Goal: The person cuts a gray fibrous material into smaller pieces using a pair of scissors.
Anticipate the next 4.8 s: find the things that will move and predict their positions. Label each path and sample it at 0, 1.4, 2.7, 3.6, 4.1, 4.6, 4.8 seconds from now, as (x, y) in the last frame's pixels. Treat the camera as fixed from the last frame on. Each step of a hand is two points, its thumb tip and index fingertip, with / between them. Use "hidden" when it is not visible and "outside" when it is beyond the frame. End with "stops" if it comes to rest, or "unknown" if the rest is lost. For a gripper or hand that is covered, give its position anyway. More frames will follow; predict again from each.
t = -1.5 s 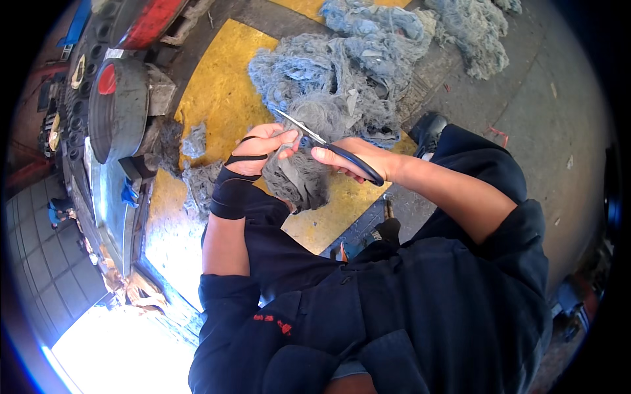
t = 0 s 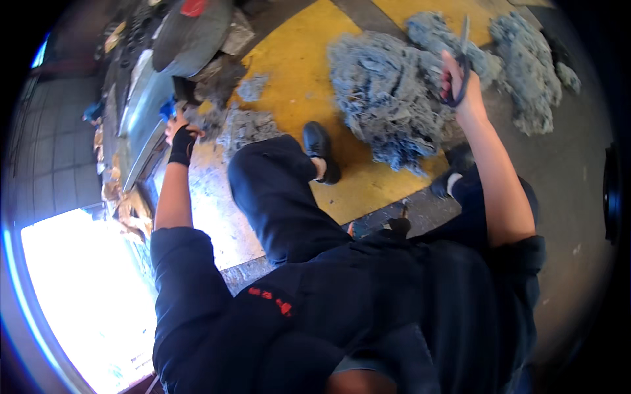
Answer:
black-handled scissors: (463, 65) (431, 55) (451, 40) (450, 52) (401, 64) (418, 48) (427, 51)
large gray fibrous bundle: (386, 97) (408, 82) (399, 78) (383, 93) (382, 105) (392, 100) (388, 94)
left hand: (196, 132)/(180, 116) outside (264, 43)/(266, 49) (319, 71)/(311, 72) (384, 102)/(389, 68) (387, 82)/(381, 84) (374, 72)/(377, 77)
right hand: (443, 53)/(446, 73) (429, 70)/(438, 71) (432, 39)/(439, 34) (439, 69)/(448, 61) (404, 78)/(408, 66) (419, 62)/(431, 57) (410, 56)/(430, 67)

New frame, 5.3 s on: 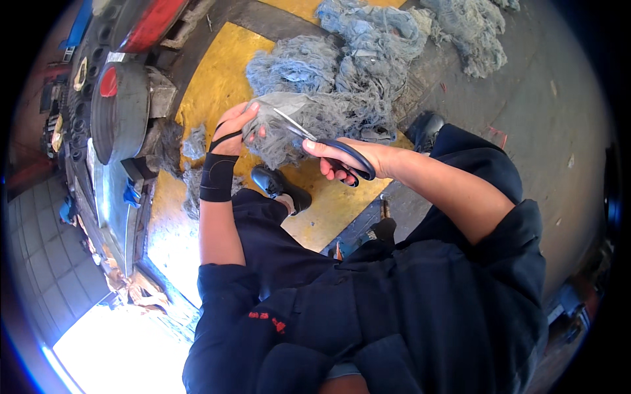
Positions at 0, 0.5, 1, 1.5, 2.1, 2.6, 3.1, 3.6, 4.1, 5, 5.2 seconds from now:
black-handled scissors: (320, 144) (316, 147) (300, 138) (303, 135) (306, 130) (306, 127) (328, 76) (315, 91) (334, 84) (376, 72) (366, 75)
large gray fibrous bundle: (314, 118) (314, 116) (320, 111) (310, 109) (317, 111) (317, 112) (316, 129) (303, 148) (276, 202) (289, 178) (284, 151)
left hand: (256, 106)/(267, 108) (256, 104)/(269, 104) (262, 105)/(272, 104) (258, 102)/(260, 97) (271, 110)/(273, 107) (272, 116)/(274, 114) (280, 126)/(280, 122) (210, 153)/(203, 148) outside/(205, 388) (70, 295)/(72, 277) (44, 269)/(47, 253)
right hand: (306, 143)/(334, 175) (300, 142)/(329, 174) (291, 128)/(303, 168) (290, 128)/(313, 160) (292, 124)/(319, 157) (294, 124)/(325, 154) (305, 86)/(328, 105) (322, 120)/(331, 107) (296, 153)/(299, 134) (352, 80)/(353, 81) (344, 91)/(366, 89)

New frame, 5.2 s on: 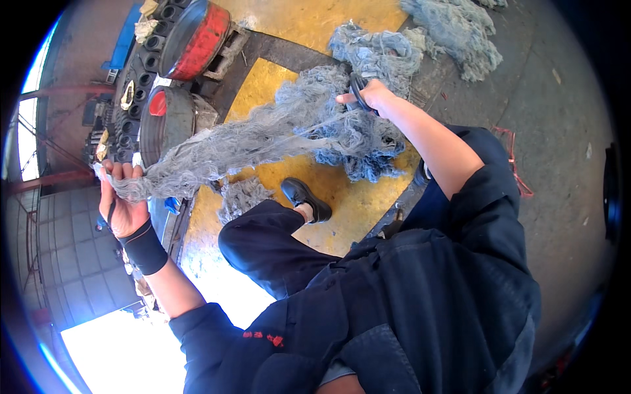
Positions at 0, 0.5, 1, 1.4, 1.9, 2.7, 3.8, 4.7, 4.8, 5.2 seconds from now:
black-handled scissors: (355, 87) (387, 60) (514, 39) (497, 24) (476, 12) (377, 29) (319, 143) (317, 139) (316, 137) (338, 89)
large gray fibrous bundle: (281, 133) (316, 121) (335, 102) (358, 117) (397, 105) (357, 121) (343, 113) (343, 111) (343, 112) (320, 119)
small gray fiber clump: hidden hidden hidden hidden hidden (303, 175) (297, 161) (297, 159) (298, 159) (297, 150)
left hand: (102, 173)/(109, 167) (129, 148)/(135, 143) (168, 194)/(163, 194) (229, 146)/(228, 154) (370, 158)/(367, 137) (294, 142)/(298, 146) (297, 132)/(301, 138) (301, 132)/(305, 138) (303, 134)/(307, 140) (275, 128)/(282, 126)
right hand: (338, 101)/(359, 99) (391, 64)/(399, 65) (491, 26)/(498, 31) (477, 13)/(479, 18) (461, 12)/(463, 16) (354, 41)/(376, 43) (306, 140)/(332, 168) (306, 136)/(334, 163) (305, 135)/(332, 162) (327, 75)/(335, 103)

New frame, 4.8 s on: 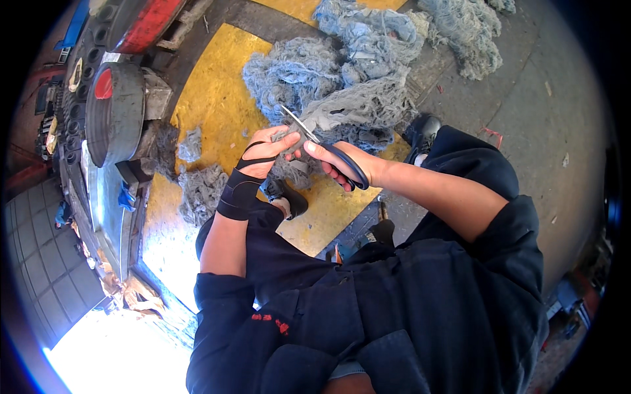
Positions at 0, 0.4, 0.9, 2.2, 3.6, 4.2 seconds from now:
black-handled scissors: (319, 143) (355, 83) (396, 42) (452, 43) (349, 28) (289, 86)
large gray fibrous bundle: (350, 108) (319, 114) (319, 114) (371, 111) (343, 160) (329, 172)
small gray fiber clump: (288, 165) (282, 148) (159, 187) (222, 191) hidden hidden
left hand: (297, 134)/(299, 140) (257, 123)/(263, 118) (144, 208)/(139, 194) (330, 130)/(329, 118) (136, 92)/(195, 173) (165, 142)/(174, 185)
right hand: (308, 143)/(336, 173) (344, 63)/(345, 99) (385, 20)/(379, 48) outside/(432, 23) (335, 63)/(345, 55) (311, 105)/(320, 95)

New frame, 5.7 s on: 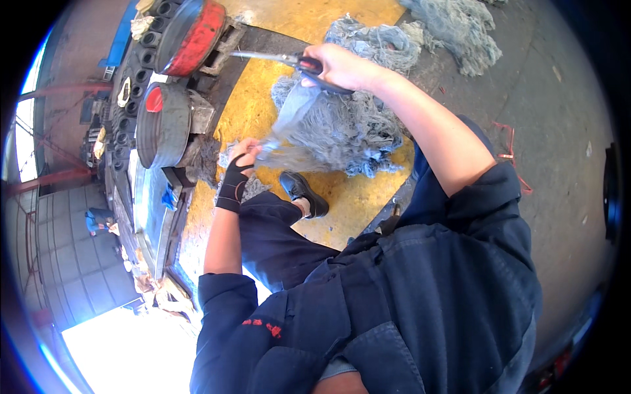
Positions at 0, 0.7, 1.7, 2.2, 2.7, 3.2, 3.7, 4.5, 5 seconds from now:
black-handled scissors: (296, 62) (264, 85) (293, 93) (388, 29) (406, 35) (341, 60) (277, 106) (290, 74) (291, 80)
large gray fibrous bundle: (330, 128) (305, 146) (244, 147) (283, 100) (284, 103) (275, 136) (278, 153) (283, 140) (280, 146)
left hand: (260, 144)/(257, 141) (263, 103)/(269, 102) (164, 135)/(167, 128) (141, 154)/(145, 157) (123, 149)/(128, 151) (163, 105)/(174, 105) (193, 104)/(207, 105) (204, 115)/(210, 117) (210, 120)/(216, 122)
right hand: (299, 84)/(309, 70) (284, 97)/(280, 82) (308, 103)/(311, 101) (372, 27)/(374, 30) (406, 34)/(406, 38) (336, 76)/(349, 72) (285, 135)/(297, 113) (291, 113)/(310, 81) (288, 117)/(318, 91)

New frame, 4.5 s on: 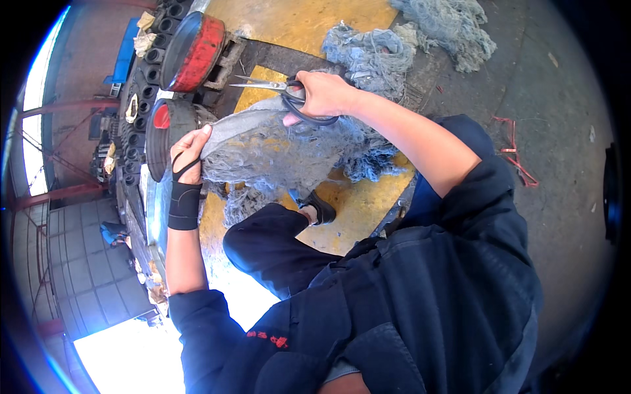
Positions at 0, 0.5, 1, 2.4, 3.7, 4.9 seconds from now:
black-handled scissors: (283, 88) (284, 92) (280, 100) (301, 91) outside outside
large gray fibrous bundle: (281, 150) (279, 155) (286, 165) (273, 153) (327, 124) (340, 130)
left hand: (207, 130)/(213, 132) (213, 135)/(218, 136) (231, 135)/(237, 136) (167, 140)/(174, 137) (279, 133)/(278, 150) (278, 158)/(283, 161)
right hand: (286, 123)/(303, 92) (284, 128)/(311, 101) (294, 117)/(306, 98) (312, 106)/(316, 98) outside outside

